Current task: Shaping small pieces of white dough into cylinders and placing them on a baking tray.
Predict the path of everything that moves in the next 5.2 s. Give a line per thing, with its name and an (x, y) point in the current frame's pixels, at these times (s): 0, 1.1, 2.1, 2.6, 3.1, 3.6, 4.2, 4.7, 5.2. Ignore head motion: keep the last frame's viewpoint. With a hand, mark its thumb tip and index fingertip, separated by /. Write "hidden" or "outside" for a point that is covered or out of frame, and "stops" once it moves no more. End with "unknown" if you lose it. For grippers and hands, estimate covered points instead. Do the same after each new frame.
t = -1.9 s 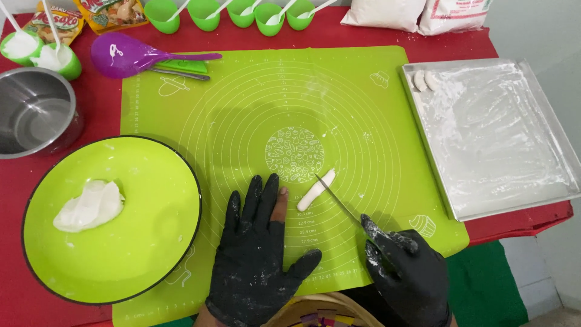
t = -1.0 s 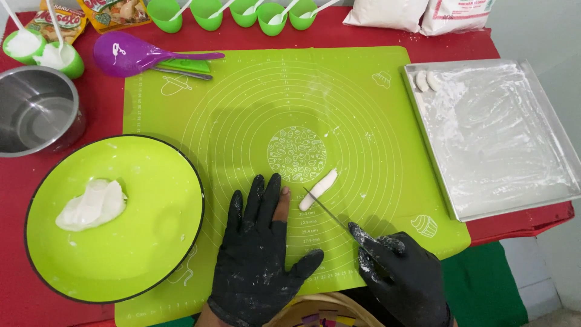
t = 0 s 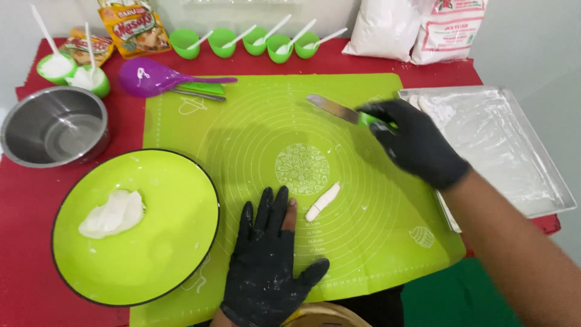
knife with green patterned handle: (354, 116) (312, 94) stops
small white dough piece: (334, 190) hidden (337, 196) (337, 200) (336, 199) (339, 198) (334, 202) (356, 195) (355, 188)
left hand: (326, 259)/(294, 199) (327, 258)/(295, 199) (326, 257)/(300, 198) (330, 262)/(310, 203) stops
right hand: (370, 128)/(364, 109) (344, 215)/(330, 185) (337, 205)/(328, 191) (337, 208)/(328, 194) (337, 207)/(324, 191) (336, 202)/(334, 198) (334, 201)/(327, 193) (354, 196)/(340, 187) (363, 195)/(346, 176)

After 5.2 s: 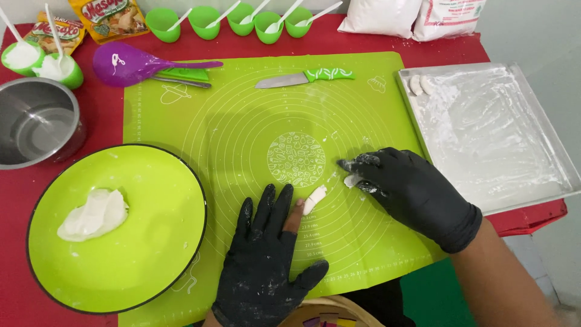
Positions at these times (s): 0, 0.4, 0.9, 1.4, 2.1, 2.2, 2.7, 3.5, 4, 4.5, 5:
left hand: (326, 261)/(303, 199) (325, 261)/(302, 199) (325, 262)/(302, 199) (326, 261)/(302, 198) (323, 264)/(298, 201) (323, 263)/(294, 198) (329, 261)/(281, 194) (328, 262)/(286, 193) (327, 261)/(290, 195) (326, 262)/(293, 196) (326, 262)/(297, 199)
right hand: (360, 187)/(342, 168) (346, 188)/(338, 179) (357, 192)/(344, 168) (367, 266)/(359, 208) (329, 204)/(322, 148) (346, 231)/(339, 171) (340, 219)/(334, 162) (370, 193)/(358, 171) (372, 183)/(364, 160) (365, 185)/(357, 158) (358, 188)/(343, 174)

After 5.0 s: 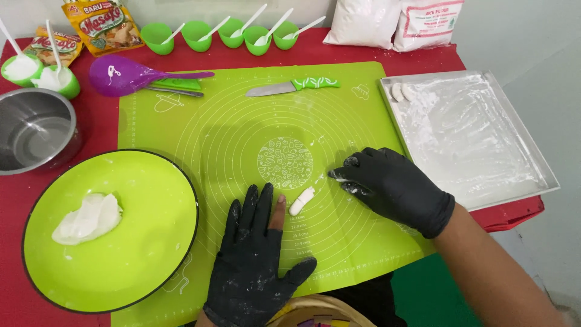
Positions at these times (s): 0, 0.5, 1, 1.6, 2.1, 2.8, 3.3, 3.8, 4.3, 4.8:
small white dough piece: (342, 180) (349, 180) (345, 181) (344, 193) (350, 197) (348, 195) (346, 198) (350, 196) (439, 123) (419, 89)
right hand: (343, 187)/(329, 174) (365, 185)/(348, 166) (352, 194)/(344, 173) (352, 201)/(339, 176) (355, 205)/(345, 185) (349, 201)/(339, 180) (351, 203)/(348, 194) (354, 200)/(345, 189) (441, 119)/(433, 108) (418, 90)/(421, 85)

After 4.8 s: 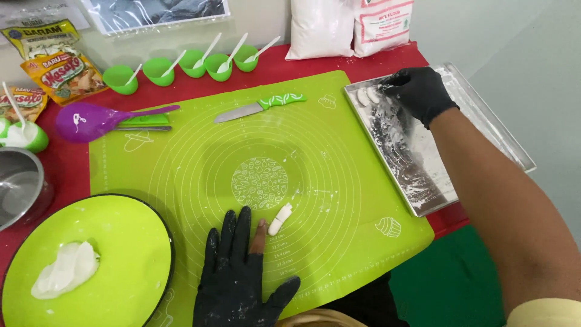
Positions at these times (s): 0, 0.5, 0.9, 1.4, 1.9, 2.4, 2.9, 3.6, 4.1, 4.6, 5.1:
right hand: (383, 92)/(385, 87) (386, 89)/(391, 88) (388, 88)/(392, 94) (385, 93)/(389, 88) (385, 85)/(389, 91) (392, 87)/(388, 83) (400, 84)/(391, 77) (390, 89)/(387, 83) (354, 156)/(348, 136) (287, 223)/(269, 208) (282, 221)/(267, 215)

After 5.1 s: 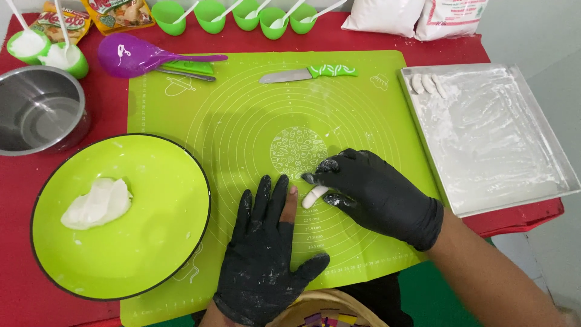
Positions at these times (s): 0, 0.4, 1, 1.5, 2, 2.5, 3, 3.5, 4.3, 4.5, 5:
small white dough piece: (319, 191) (321, 191) (321, 194) (323, 193) (325, 195) (329, 200) (363, 179) hidden hidden hidden hidden
right hand: (321, 197)/(307, 187) (326, 198)/(306, 181) (323, 198)/(310, 190) (329, 200)/(328, 186) (329, 202)/(323, 193) (328, 205)/(319, 199) (377, 185)/(359, 171) (335, 212)/(325, 159) (368, 227)/(364, 173) (325, 205)/(318, 151) (353, 173)/(328, 154)

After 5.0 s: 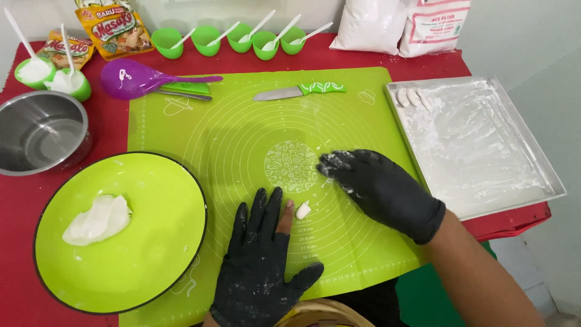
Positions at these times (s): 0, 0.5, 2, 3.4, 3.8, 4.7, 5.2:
small white dough piece: hidden (347, 182) (345, 184) (420, 112) (412, 115) (415, 114) (418, 115)
right hand: (344, 183)/(319, 165) (349, 185)/(342, 173) (343, 191)/(338, 178) (420, 109)/(424, 109) (417, 115)/(417, 106) (420, 131)/(420, 113) (342, 213)/(326, 187)

